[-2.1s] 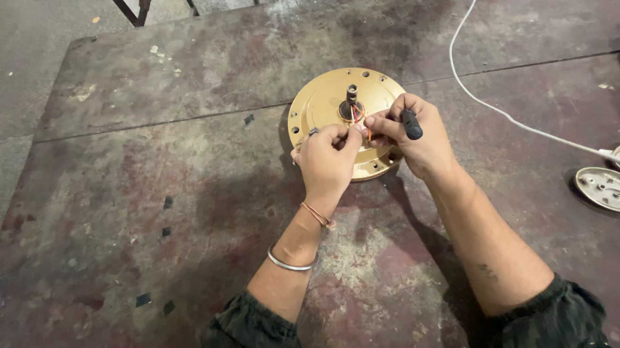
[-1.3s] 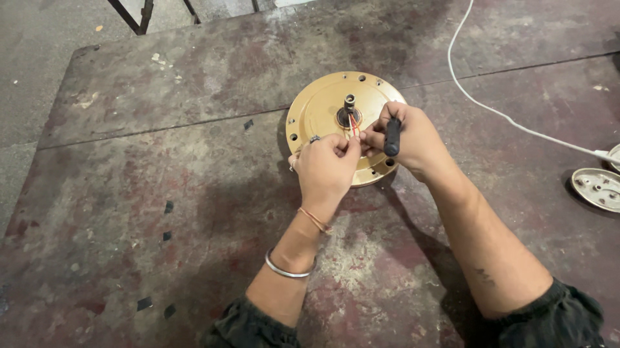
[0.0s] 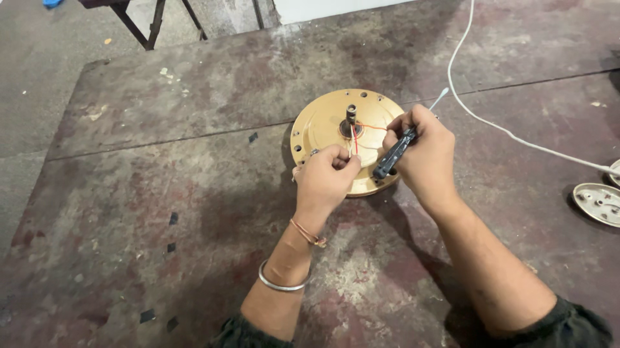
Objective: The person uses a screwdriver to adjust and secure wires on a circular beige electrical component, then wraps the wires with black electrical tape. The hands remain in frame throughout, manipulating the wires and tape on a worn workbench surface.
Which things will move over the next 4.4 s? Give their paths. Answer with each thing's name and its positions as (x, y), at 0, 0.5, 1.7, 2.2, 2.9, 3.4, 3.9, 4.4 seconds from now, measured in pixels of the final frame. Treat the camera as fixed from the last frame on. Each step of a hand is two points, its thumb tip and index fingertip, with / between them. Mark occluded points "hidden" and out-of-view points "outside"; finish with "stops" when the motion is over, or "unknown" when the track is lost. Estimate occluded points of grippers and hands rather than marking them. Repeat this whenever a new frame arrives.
black-handled screwdriver: (404, 143) (396, 155) (408, 144) (411, 141) (394, 156) (384, 164) (393, 152) (403, 150)
left hand: (357, 158)/(349, 162) (358, 161)/(350, 163) (331, 147)/(332, 160) (356, 160)/(348, 161) (358, 163)/(354, 161) (360, 158)/(353, 161) (358, 162)/(351, 167) (353, 167)/(346, 170)
right hand: (389, 134)/(408, 139) (365, 156)/(394, 155) (377, 153)/(395, 150) (378, 149)/(397, 144) (367, 163)/(384, 155) (364, 165)/(382, 162) (364, 146)/(388, 151) (370, 152)/(388, 154)

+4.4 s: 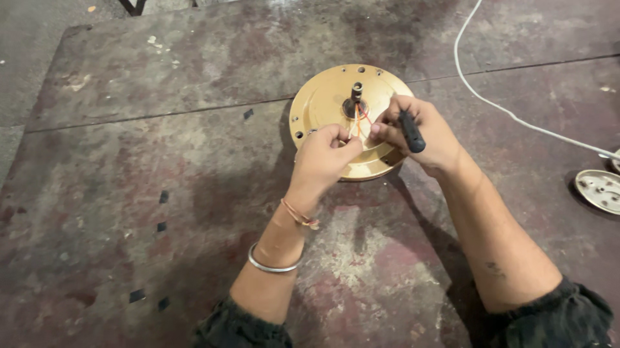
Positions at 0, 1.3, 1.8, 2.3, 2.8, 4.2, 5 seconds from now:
black-handled screwdriver: (409, 126) (398, 134) (401, 129) (403, 127) (392, 130) (397, 131) (393, 133)
left hand: (356, 143)/(348, 147) (355, 152)/(351, 152) (361, 146)/(347, 149) (350, 128)/(347, 144) (347, 121)/(343, 127) (349, 127)/(345, 136) (350, 145)/(354, 154)
right hand: (374, 128)/(393, 129) (363, 136)/(392, 133) (367, 128)/(393, 128) (366, 126)/(395, 126) (357, 126)/(391, 128) (359, 130)/(392, 131) (364, 130)/(393, 134)

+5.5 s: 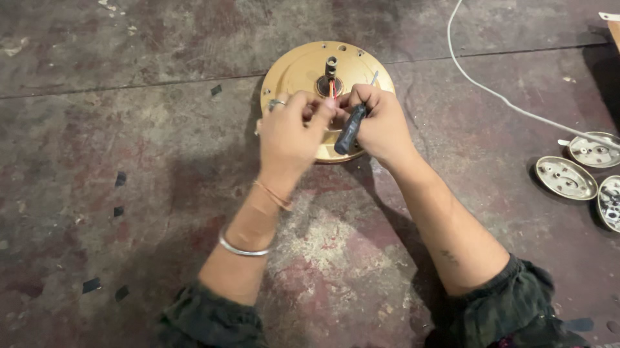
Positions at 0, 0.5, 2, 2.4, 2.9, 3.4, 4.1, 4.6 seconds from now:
black-handled screwdriver: (356, 119) (349, 122) (351, 101) (347, 103) (350, 98) (346, 102) (366, 115) (356, 135)
left hand: (323, 107)/(315, 108) (326, 103)/(322, 105) (336, 112)/(336, 115) (321, 128)/(323, 117) (329, 108)/(325, 98) (329, 115)/(323, 112) (321, 112)/(325, 128) (327, 111)/(329, 133)
right hand: (335, 110)/(361, 118) (333, 112)/(351, 120) (334, 91)/(342, 101) (334, 99)/(341, 94) (349, 106)/(343, 93) (346, 113)/(346, 111) (343, 102)/(368, 105) (329, 115)/(354, 123)

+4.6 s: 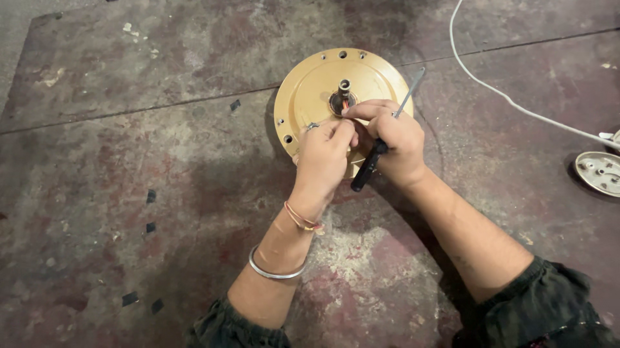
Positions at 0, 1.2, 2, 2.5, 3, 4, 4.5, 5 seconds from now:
black-handled screwdriver: (380, 147) (368, 179) (371, 183) (370, 174) (394, 155) (398, 138) (402, 138) (425, 131)
red, orange and white wires: (345, 109) (339, 125) (344, 130) (349, 122) (353, 121) (359, 125) (350, 120) (350, 128)
left hand: (349, 124)/(352, 146) (341, 123)/(353, 117) (339, 117)/(354, 123) (341, 121)/(352, 129) (347, 122)/(354, 130) (362, 140)/(362, 149) (322, 131)/(316, 136) (312, 105)/(310, 113)
right hand: (351, 128)/(377, 135) (348, 168)/(370, 172) (353, 167)/(372, 174) (350, 165)/(367, 166) (373, 123)/(388, 135) (362, 116)/(390, 128) (380, 109)/(396, 124) (398, 96)/(412, 116)

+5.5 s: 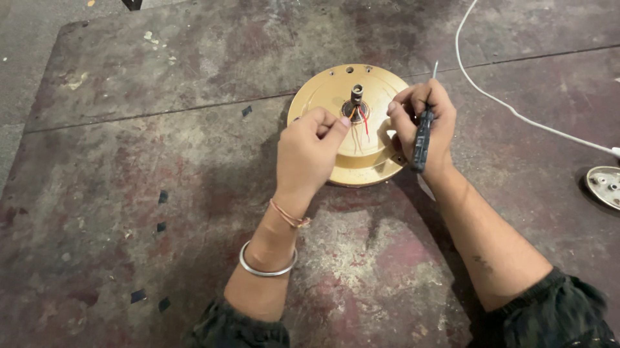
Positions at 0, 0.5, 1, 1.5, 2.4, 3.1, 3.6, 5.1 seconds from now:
black-handled screwdriver: (424, 129) (434, 117) (467, 92) (416, 111) (375, 128) (377, 137) (392, 128) (375, 135)
round gold motor housing: (353, 124) (353, 124) (354, 114) stops
red, orange and white wires: (359, 122) (350, 108) stops
left hand: (343, 119)/(336, 128) (344, 107)/(349, 125) (385, 173)/(378, 122) (382, 170)/(365, 124) (364, 161)/(367, 137) (380, 171)/(362, 130) (382, 171)/(366, 129) (381, 156)/(356, 132)
right hand: (394, 103)/(418, 110) (407, 98)/(418, 98) (438, 76)/(419, 106) (379, 117)/(403, 99) (382, 118)/(364, 91) (374, 127)/(367, 98) (397, 98)/(391, 81) (365, 135)/(358, 109)

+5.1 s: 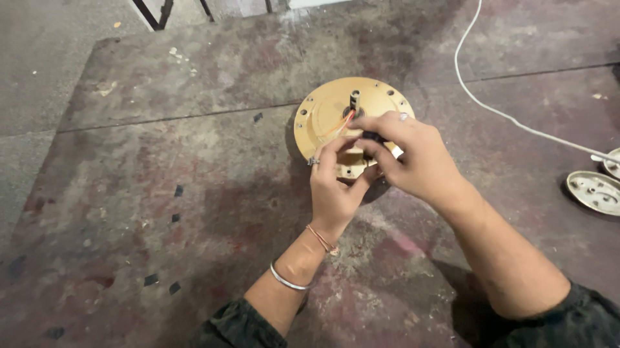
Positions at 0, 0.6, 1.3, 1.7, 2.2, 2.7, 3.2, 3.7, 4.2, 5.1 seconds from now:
black-handled screwdriver: (370, 145) (378, 139) (379, 138) (376, 138) (381, 137) (372, 133) (391, 142) (390, 145) (385, 146) (377, 135)
left hand: (377, 165)/(353, 142) (377, 158)/(368, 134) (370, 154)/(371, 132) (371, 158)/(368, 134) (368, 156)/(376, 134) (365, 152)/(362, 135) (371, 153)/(373, 134) (373, 192)/(368, 123) (384, 182)/(367, 124) (375, 160)/(374, 147)
right hand: (361, 145)/(354, 121) (372, 135)/(381, 113) (364, 146)/(382, 117) (364, 145)/(368, 119) (363, 142)/(365, 114) (377, 146)/(359, 110) (381, 127)/(386, 103) (384, 131)/(380, 105) (376, 128)/(378, 105) (370, 138)/(369, 113)

